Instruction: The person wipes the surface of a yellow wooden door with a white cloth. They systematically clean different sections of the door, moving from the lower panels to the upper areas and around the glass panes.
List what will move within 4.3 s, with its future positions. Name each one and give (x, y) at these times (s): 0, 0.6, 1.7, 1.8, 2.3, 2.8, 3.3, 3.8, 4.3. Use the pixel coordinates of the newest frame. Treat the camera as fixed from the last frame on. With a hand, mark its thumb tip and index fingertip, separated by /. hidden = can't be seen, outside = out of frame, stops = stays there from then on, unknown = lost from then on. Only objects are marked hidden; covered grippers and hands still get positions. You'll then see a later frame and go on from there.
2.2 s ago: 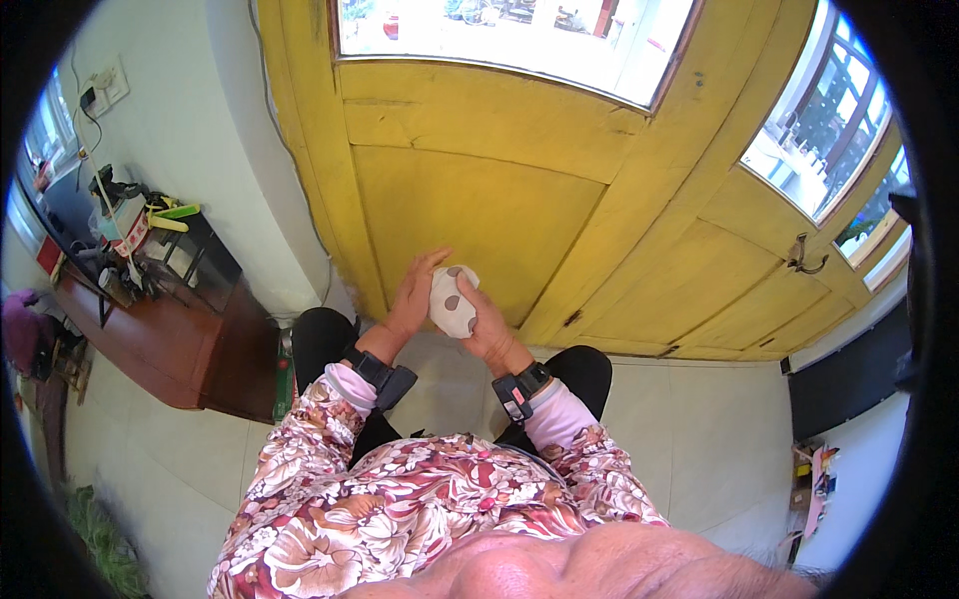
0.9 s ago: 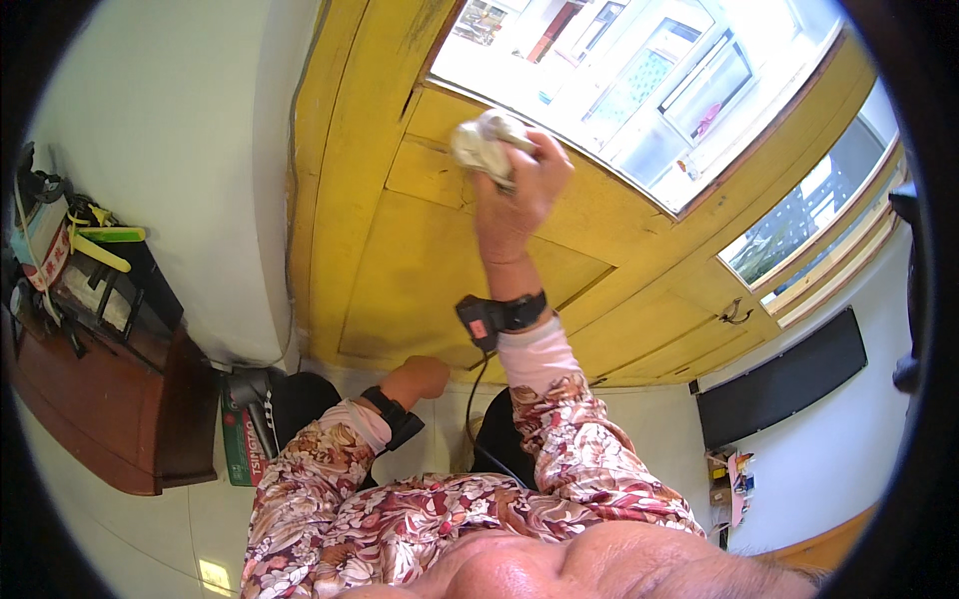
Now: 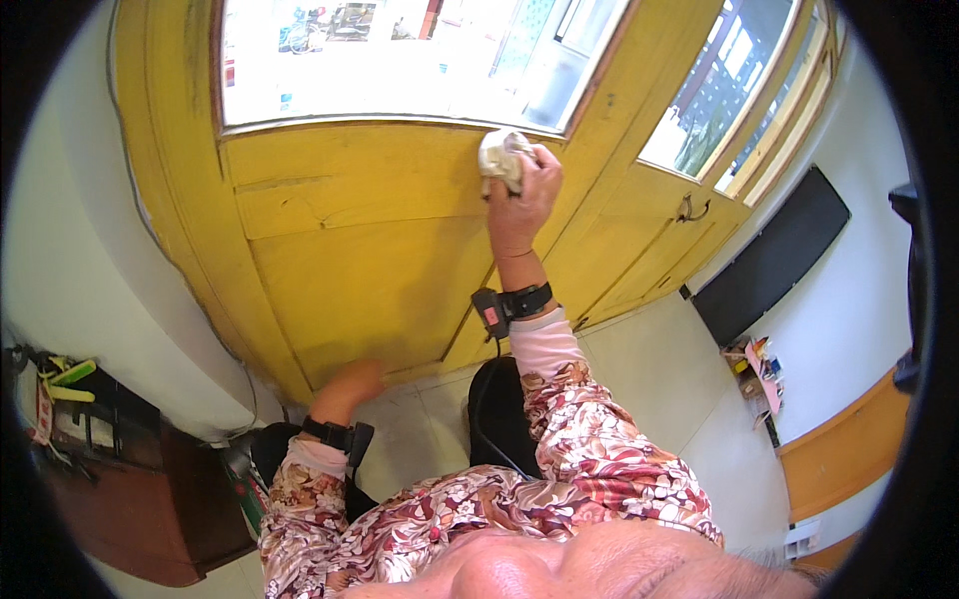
white cloth with brown dots: (503, 159) (393, 202) (456, 183) (497, 175) (569, 182) (552, 136) (613, 175) (485, 145) (607, 196)
left hand: (380, 387)/(378, 376) (283, 432)/(270, 414) (288, 425)/(288, 416) (283, 425)/(283, 417) (273, 424)/(274, 416) (267, 437)/(269, 429) (269, 435)/(271, 426) stops
right hand: (493, 171)/(516, 156) (406, 220)/(416, 193) (461, 198)/(477, 175) (494, 197)/(512, 175) (548, 183)/(579, 175) (540, 154)/(560, 136) (597, 171)/(615, 168) (479, 160)/(487, 142) (596, 194)/(609, 188)

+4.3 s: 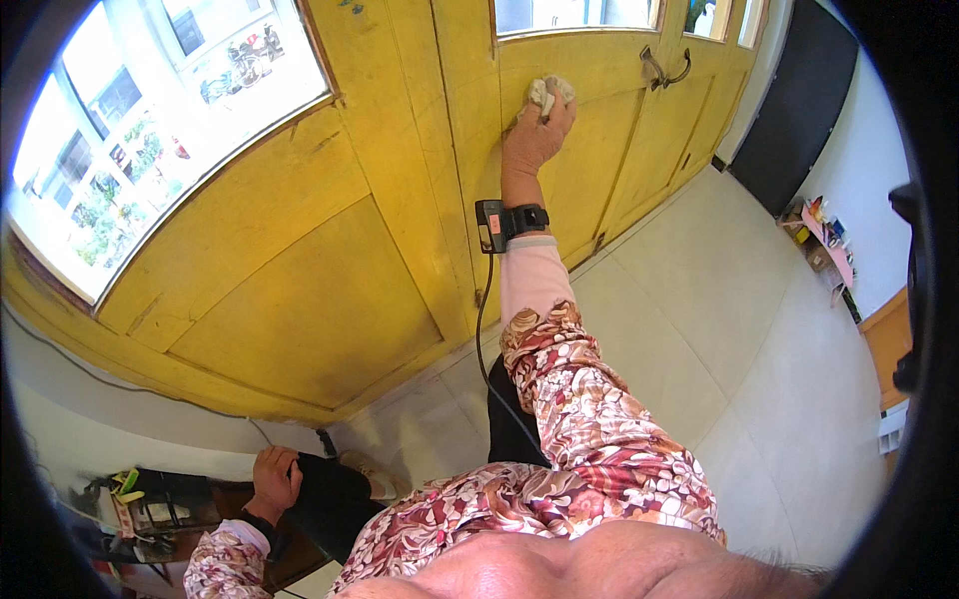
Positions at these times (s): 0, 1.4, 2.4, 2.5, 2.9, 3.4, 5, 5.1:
white cloth with brown dots: (550, 94) (520, 127) (474, 100) (468, 106) (247, 195) (107, 313) (149, 331) (119, 291)
left hand: (295, 467)/(295, 459) (299, 478)/(298, 471) (395, 437)/(390, 433) (421, 418)/(417, 412) (435, 434)/(438, 429) (439, 401)/(441, 395) stops
right hand: (534, 98)/(548, 83) (503, 135)/(522, 119) (460, 119)/(464, 90) (455, 122)/(460, 93) (265, 209)/(234, 203) (125, 308)/(111, 321) (174, 339)/(161, 348) (140, 301)/(125, 311)

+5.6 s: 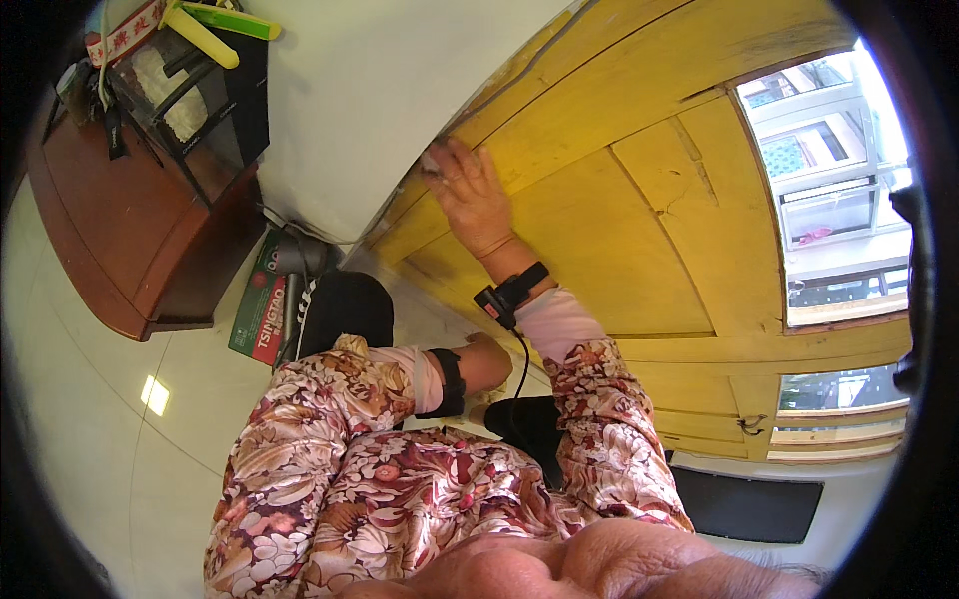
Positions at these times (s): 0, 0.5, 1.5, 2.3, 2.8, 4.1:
left hand: (479, 383)/(483, 371) (481, 376)/(485, 361) (488, 361)/(490, 358) (482, 360)/(484, 357) (476, 358)/(479, 356) (473, 356)/(475, 355)

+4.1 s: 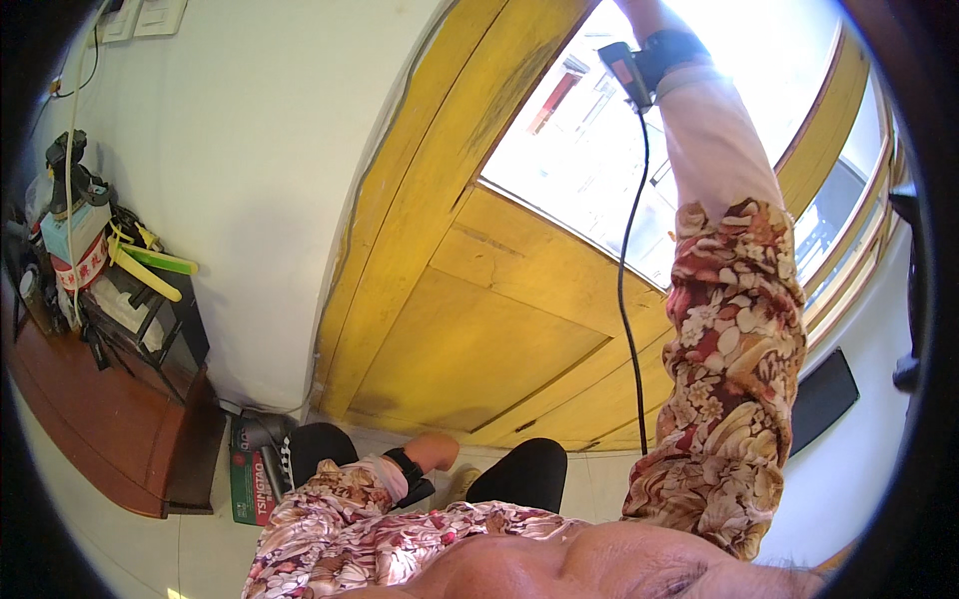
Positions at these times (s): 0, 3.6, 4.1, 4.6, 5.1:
left hand: (438, 462)/(440, 460) (500, 533)/(510, 546) (503, 529)/(529, 542) (510, 545)/(511, 556) (509, 549)/(513, 557)

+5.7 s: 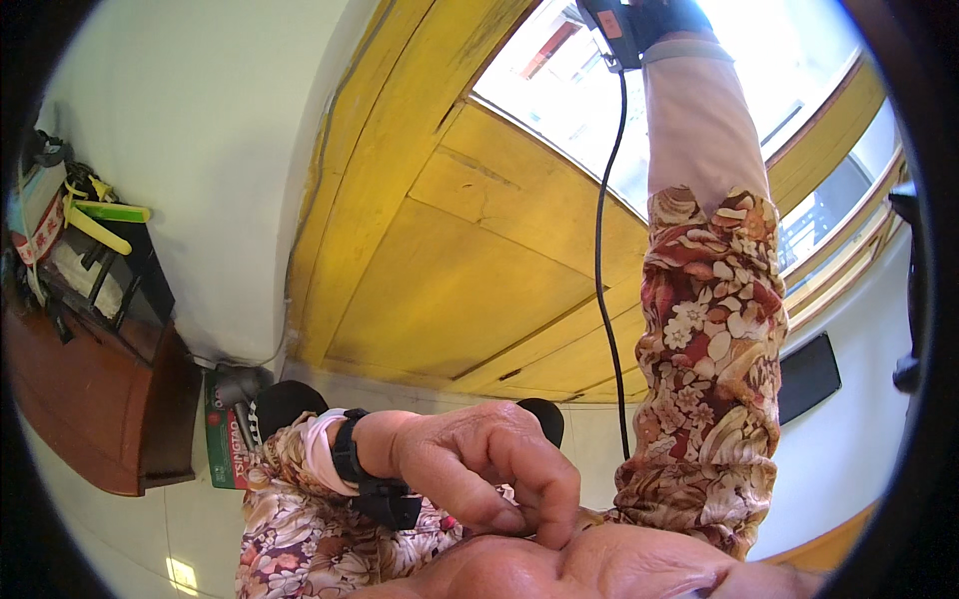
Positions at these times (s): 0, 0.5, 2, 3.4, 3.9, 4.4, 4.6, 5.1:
white cloth with brown dots: hidden (441, 7) (541, 119) (458, 88) (617, 176) (697, 169) hidden hidden
left hand: (512, 533)/(539, 545) (516, 563)/(541, 570) (596, 517)/(590, 527) (602, 398)/(585, 413) (390, 345)/(393, 356) (400, 353)/(398, 362) (420, 366)/(416, 374) (447, 402)/(437, 406)

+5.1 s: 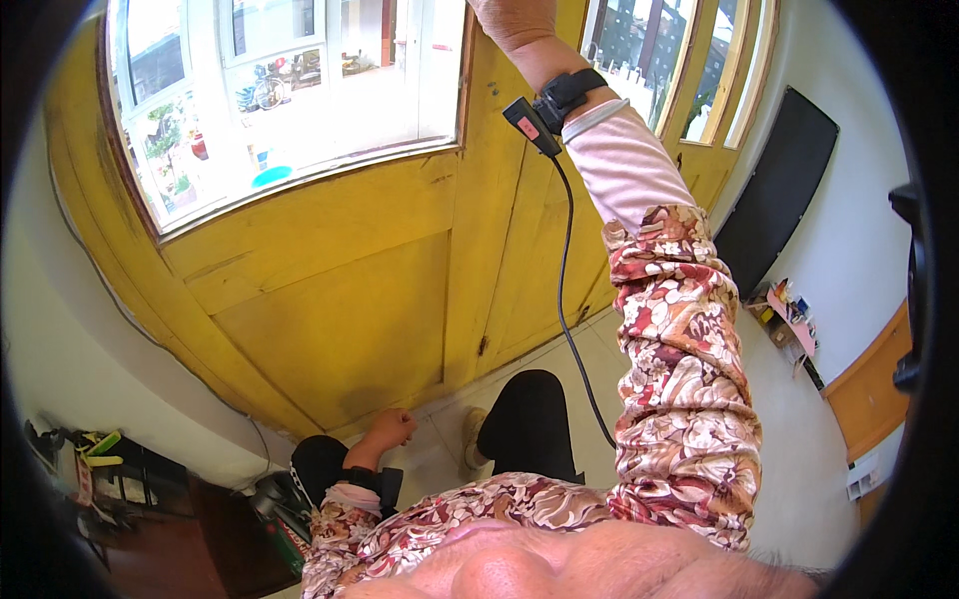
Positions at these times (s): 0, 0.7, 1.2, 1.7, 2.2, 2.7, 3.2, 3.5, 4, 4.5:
white cloth with brown dots: hidden hidden (446, 269) (463, 334) (449, 357) (432, 375) (470, 384) (478, 379) (420, 362) (495, 42)
left hand: (415, 424)/(410, 430) (400, 435)/(395, 435) (396, 425)/(391, 430) (404, 393)/(404, 391) (439, 359)/(439, 346) (425, 365)/(428, 373) (450, 344)/(458, 345) (463, 351)/(486, 345) (410, 335)/(413, 346) (481, 61)/(518, 33)
right hand: outside (461, 126)/(466, 121) (450, 242)/(434, 238) (477, 313)/(458, 308) (459, 338)/(448, 331) (441, 333)/(427, 347) (469, 348)/(452, 358) (477, 338)/(468, 339) (454, 351)/(447, 361) (456, 333)/(452, 349)

